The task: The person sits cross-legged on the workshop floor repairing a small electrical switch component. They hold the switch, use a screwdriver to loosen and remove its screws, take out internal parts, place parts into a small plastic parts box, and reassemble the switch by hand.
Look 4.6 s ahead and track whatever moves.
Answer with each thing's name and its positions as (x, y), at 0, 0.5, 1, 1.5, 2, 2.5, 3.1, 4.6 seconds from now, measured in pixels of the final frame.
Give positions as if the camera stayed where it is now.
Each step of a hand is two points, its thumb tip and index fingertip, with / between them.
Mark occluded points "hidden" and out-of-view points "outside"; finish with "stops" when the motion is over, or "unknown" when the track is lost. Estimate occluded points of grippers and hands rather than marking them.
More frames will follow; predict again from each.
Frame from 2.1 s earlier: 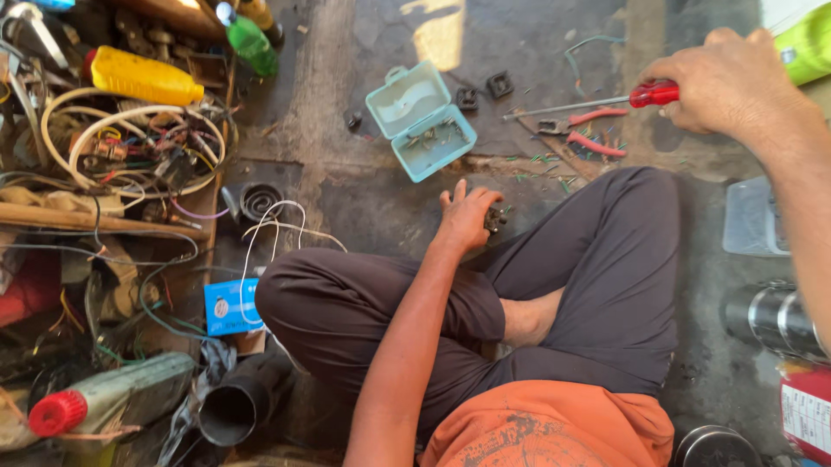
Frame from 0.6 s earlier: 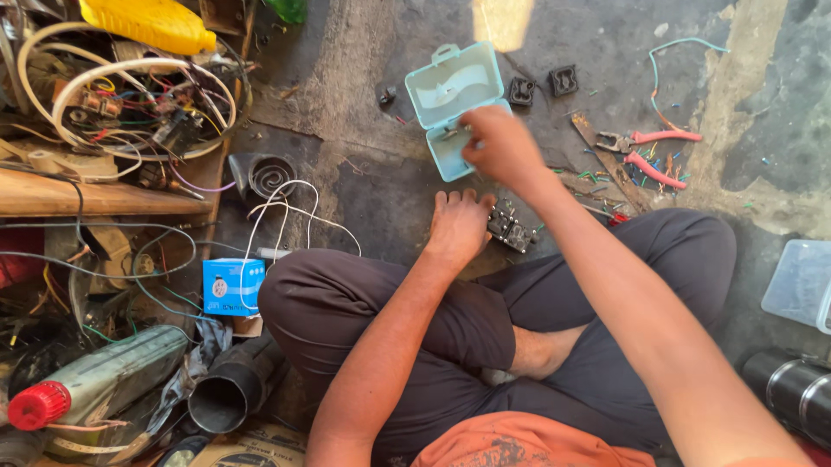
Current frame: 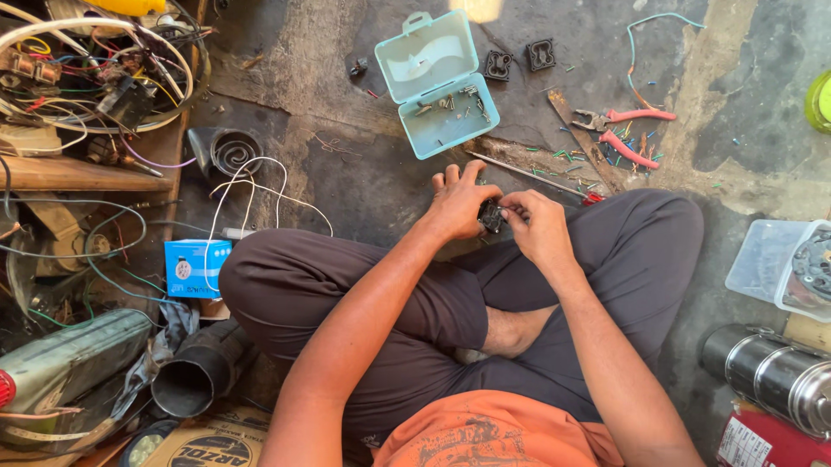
black switch block with metal terminals: (491, 217) (490, 214) (486, 207) (482, 199) (489, 201) (492, 203) (488, 204) (481, 197)
left hand: (481, 237)/(499, 202) (479, 234)/(497, 199) (475, 224)/(490, 186) (471, 210)/(481, 173) (476, 213)/(482, 177) (478, 215)/(485, 174) (479, 214)/(478, 179) (478, 197)/(471, 152)
right hand: (505, 213)/(505, 201) (502, 211)/(501, 201) (492, 196)/(503, 198) (492, 191)/(504, 192) (468, 93)/(466, 90) (451, 94)/(456, 90) (441, 88)/(450, 87) (446, 88)/(444, 90)

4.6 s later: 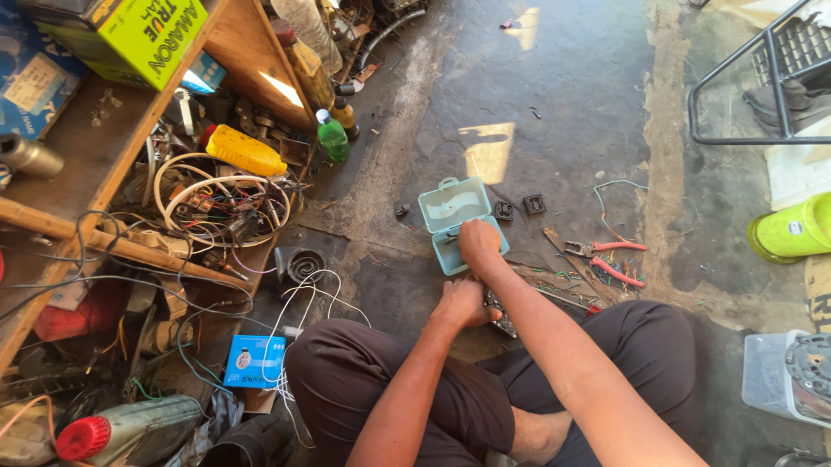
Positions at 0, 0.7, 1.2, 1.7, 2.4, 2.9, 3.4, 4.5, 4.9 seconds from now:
light blue hinged plastic parts box: (462, 226) (464, 227) (487, 231) stops
left hand: (497, 318)/(488, 280) (470, 247)/(464, 237) (473, 255)/(473, 252) (470, 244)/(487, 249) (483, 254)/(488, 247) (462, 240)/(474, 239) (500, 321)/(510, 298) (498, 330)/(505, 303) (499, 329)/(506, 303)
right hand: (467, 232)/(465, 234) (466, 232)/(474, 231) (477, 242)/(477, 250) (482, 256)/(480, 256) (519, 254)/(520, 250) (558, 283)/(558, 272) (531, 322)/(530, 310) (519, 322)/(516, 316) (521, 327)/(523, 320)

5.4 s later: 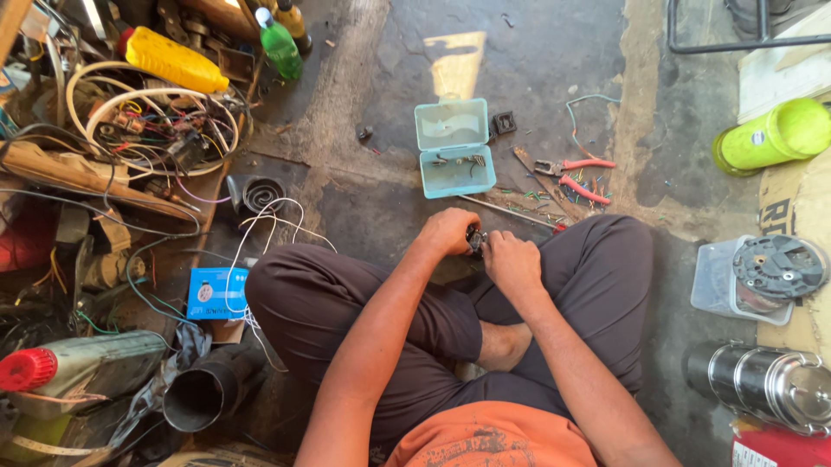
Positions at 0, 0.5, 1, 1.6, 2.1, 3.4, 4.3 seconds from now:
left hand: (469, 252)/(475, 227) (468, 250)/(475, 225) (469, 249)/(475, 225) (467, 250)/(475, 223) (467, 251)/(474, 224) (475, 202)/(488, 193) (474, 208)/(479, 208)
right hand: (482, 243)/(494, 244) (492, 243)/(489, 239) (481, 235)/(493, 242) (483, 237)/(493, 243) (482, 237)/(492, 240) (489, 221)/(495, 213) (480, 244)/(476, 226)

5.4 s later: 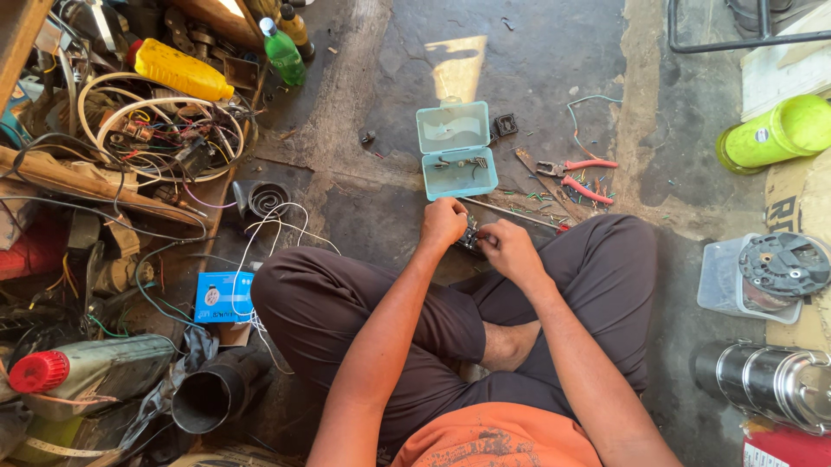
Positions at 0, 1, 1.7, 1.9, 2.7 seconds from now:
left hand: (464, 213)/(464, 211) (464, 212)/(466, 211) (467, 211)/(466, 210) (469, 204)/(466, 204) (485, 202)/(488, 211)
right hand: (476, 242)/(477, 233) (472, 231)/(479, 230) (471, 235)/(477, 230) (475, 224)/(486, 229) (485, 210)/(487, 201)

